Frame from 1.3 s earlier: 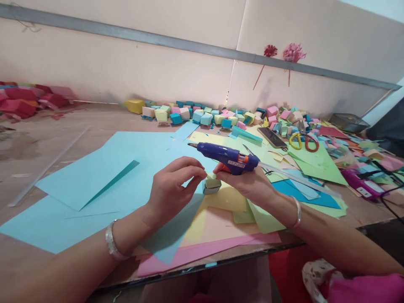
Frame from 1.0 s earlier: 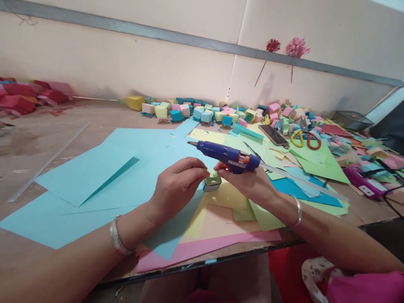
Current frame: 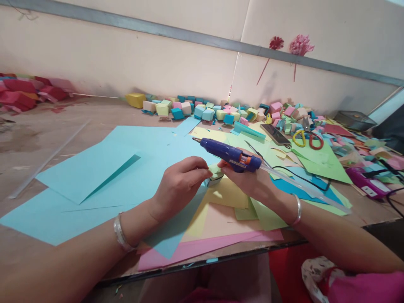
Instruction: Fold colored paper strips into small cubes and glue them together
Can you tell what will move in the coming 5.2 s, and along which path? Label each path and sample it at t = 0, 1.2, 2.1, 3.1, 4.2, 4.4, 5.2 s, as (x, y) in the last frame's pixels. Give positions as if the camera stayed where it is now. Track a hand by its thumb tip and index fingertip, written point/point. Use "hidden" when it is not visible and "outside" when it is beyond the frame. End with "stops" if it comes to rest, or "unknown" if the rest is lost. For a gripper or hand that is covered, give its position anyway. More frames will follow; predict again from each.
blue hot glue gun: (232, 155) (242, 147) (292, 110) (346, 169) stops
small green and blue paper cube: (215, 173) (215, 174) (216, 172) (208, 162) (213, 172) (213, 170) (215, 164)
left hand: (207, 173)/(212, 177) (204, 176)/(218, 172) (211, 177)/(215, 166) (209, 170)/(198, 158) (208, 181)/(209, 165) (209, 178)/(208, 163) (210, 177)/(204, 158)
right hand: (223, 167)/(221, 163) (228, 156)/(229, 152) (267, 119)/(265, 124) (260, 149)/(256, 145) (217, 179)/(216, 166) (218, 177)/(216, 163) (218, 173)/(219, 157)

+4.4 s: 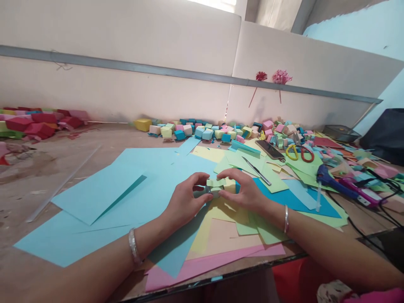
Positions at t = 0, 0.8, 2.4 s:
small green and blue paper cube: (215, 186) (216, 181) (152, 134)
left hand: (211, 194)/(210, 180) (213, 193)/(206, 176) (216, 213)/(218, 210)
right hand: (220, 193)/(217, 179) (220, 189)/(220, 174) (152, 135)/(153, 130)

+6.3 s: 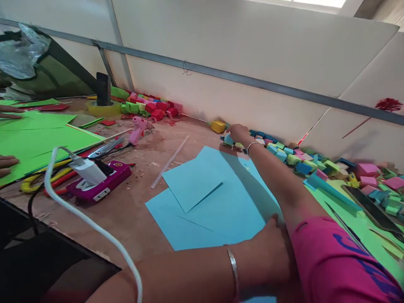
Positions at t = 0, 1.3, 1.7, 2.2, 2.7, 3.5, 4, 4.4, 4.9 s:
light blue paper square: (192, 182) (192, 182) (192, 182) (204, 181) (237, 202) (333, 262) (298, 232) (309, 218) (313, 213)
right hand: (228, 136)/(229, 132) (368, 285)/(333, 264) (341, 253)/(325, 246) (330, 235)/(314, 225) (343, 218)/(337, 213) (329, 241)/(319, 239) (309, 232)/(309, 216) (337, 219)/(325, 210) (322, 239)/(322, 210)

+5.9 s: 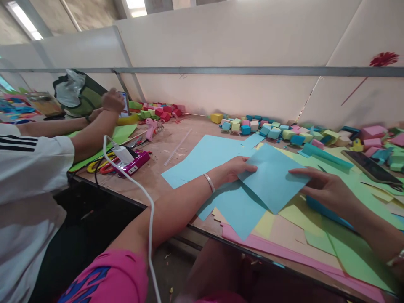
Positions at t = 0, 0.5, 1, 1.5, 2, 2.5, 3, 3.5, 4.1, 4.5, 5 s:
light blue paper square: (273, 177) (271, 170) (277, 168) (279, 181) (274, 191) (272, 197) (271, 201) stops
left hand: (261, 171)/(261, 168) (259, 166)/(261, 162) (266, 178)/(270, 175) (277, 178)/(256, 178) (277, 177)/(261, 181) (273, 181)/(269, 184) (269, 180)/(271, 182) stops
right hand: (296, 186)/(289, 174) (296, 178)/(289, 171) (300, 178)/(298, 179) (294, 184)/(298, 187) (291, 188)/(298, 195) (286, 193)/(288, 194) (284, 194)/(285, 194) (285, 194)/(280, 187) stops

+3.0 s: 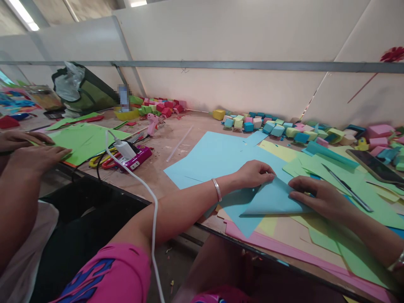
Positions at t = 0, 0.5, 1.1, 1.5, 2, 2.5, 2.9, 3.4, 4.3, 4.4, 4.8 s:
light blue paper square: (275, 199) (274, 199) (275, 201) (275, 200) (276, 201) (276, 193) (273, 187) (276, 185) (288, 184) stops
left hand: (273, 178)/(275, 180) (274, 175)/(274, 180) (272, 178)/(275, 181) (271, 178)/(275, 181) (273, 178)/(274, 181) (270, 172)/(272, 174) (267, 165)/(270, 166) (264, 166)/(266, 169) (269, 173)/(269, 175) (270, 174)/(270, 176) (274, 172)/(271, 173)
right hand: (289, 193)/(289, 192) (290, 192)/(285, 185) (290, 194)/(282, 184) (291, 192)/(282, 184) (290, 192)/(282, 184) (294, 183)/(291, 185) (296, 183)/(296, 185) (303, 174)/(313, 187) (314, 165)/(312, 175) (308, 169)/(312, 177) (311, 162)/(312, 172)

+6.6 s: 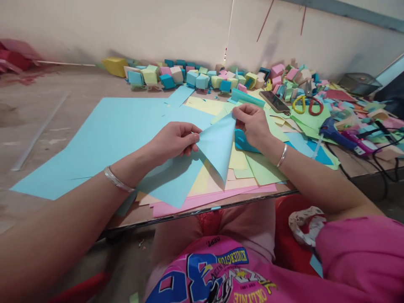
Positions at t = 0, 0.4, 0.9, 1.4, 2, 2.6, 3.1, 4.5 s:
light blue paper square: (218, 145) (227, 148) (222, 146) (226, 149) (228, 149) (219, 136) (222, 140) (190, 135)
left hand: (200, 139)/(202, 138) (209, 143)/(207, 143) (208, 142)/(206, 141) (211, 149)/(211, 140) (213, 152)/(217, 148) (208, 140)/(204, 134) (211, 145)/(202, 150) (175, 113)/(167, 121)
right hand: (230, 108)/(235, 115) (234, 108)/(237, 114) (225, 110)/(232, 121) (232, 110)/(236, 112) (233, 111)/(235, 111) (224, 112)/(233, 126) (220, 120)/(225, 132) (210, 140)/(218, 149)

